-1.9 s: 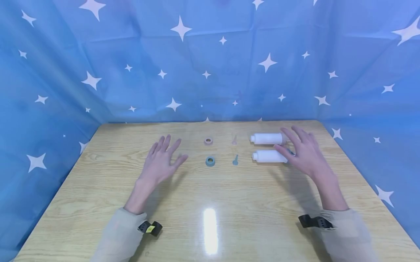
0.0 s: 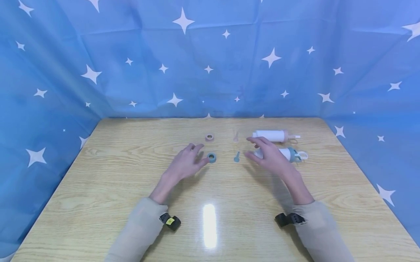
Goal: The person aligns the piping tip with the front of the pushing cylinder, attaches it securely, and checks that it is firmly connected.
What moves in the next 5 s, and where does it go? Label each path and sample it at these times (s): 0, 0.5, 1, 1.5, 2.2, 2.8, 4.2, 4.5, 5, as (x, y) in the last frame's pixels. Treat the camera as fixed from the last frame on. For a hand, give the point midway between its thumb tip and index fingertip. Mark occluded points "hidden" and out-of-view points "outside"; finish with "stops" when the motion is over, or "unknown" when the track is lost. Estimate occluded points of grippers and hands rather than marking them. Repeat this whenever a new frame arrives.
blue coupler ring: (211, 158) (211, 158) (211, 156) (212, 157) (215, 154) (217, 147) (220, 139) (221, 140) (224, 140)
blue piping tip: (237, 157) (237, 157) (237, 157) (236, 157) (240, 151) (240, 141) (238, 139) (236, 140) (233, 142)
left hand: (211, 152) (216, 153) (220, 155) (221, 158) (223, 155) (225, 147) (226, 141) (228, 141) (230, 143)
right hand: (252, 146) (246, 150) (242, 154) (240, 159) (242, 153) (243, 144) (242, 141) (241, 142) (240, 144)

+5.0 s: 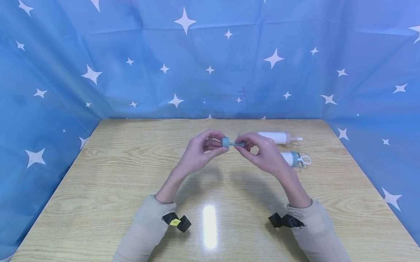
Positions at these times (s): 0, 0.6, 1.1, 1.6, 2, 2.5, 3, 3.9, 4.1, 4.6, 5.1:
blue coupler ring: (226, 142) (228, 143) (228, 143) (228, 143) (229, 144) (230, 145) stops
blue piping tip: (235, 144) (233, 145) (231, 144) (230, 144) (228, 144) (226, 143) (224, 144) (224, 151) stops
left hand: (231, 145) (233, 145) (234, 145) (234, 145) (234, 145) (235, 146) (237, 147) stops

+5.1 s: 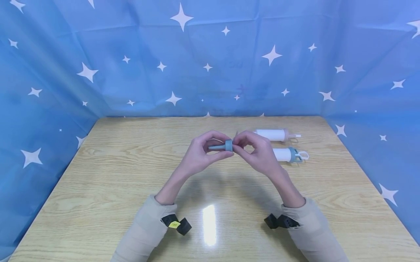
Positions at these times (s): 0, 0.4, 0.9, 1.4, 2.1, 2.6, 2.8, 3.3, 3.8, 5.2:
white piping cylinder with blue end: (280, 154) (280, 154) (280, 154) (280, 154) (280, 154) (280, 154) (280, 154) (280, 154) (280, 154) (268, 156)
right hand: (238, 146) (239, 145) (242, 142) (246, 139) (257, 141) (263, 145) (265, 146) (269, 148) (275, 151) (277, 157)

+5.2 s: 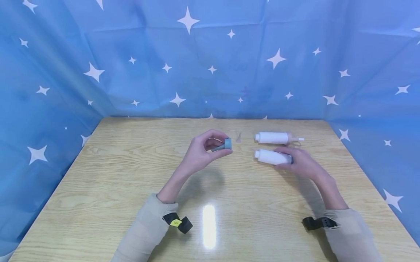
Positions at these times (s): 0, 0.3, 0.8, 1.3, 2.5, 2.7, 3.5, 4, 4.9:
blue piping tip: (220, 148) (220, 148) (220, 148) (219, 148) (218, 146) (218, 145) (216, 142) stops
white piping cylinder with blue end: (274, 157) (274, 154) (272, 148) (269, 144) (261, 140) (259, 139) (257, 137) (253, 137) (257, 138)
right hand: (280, 159) (280, 156) (277, 151) (273, 148) (263, 147) (262, 146) (260, 144) stops

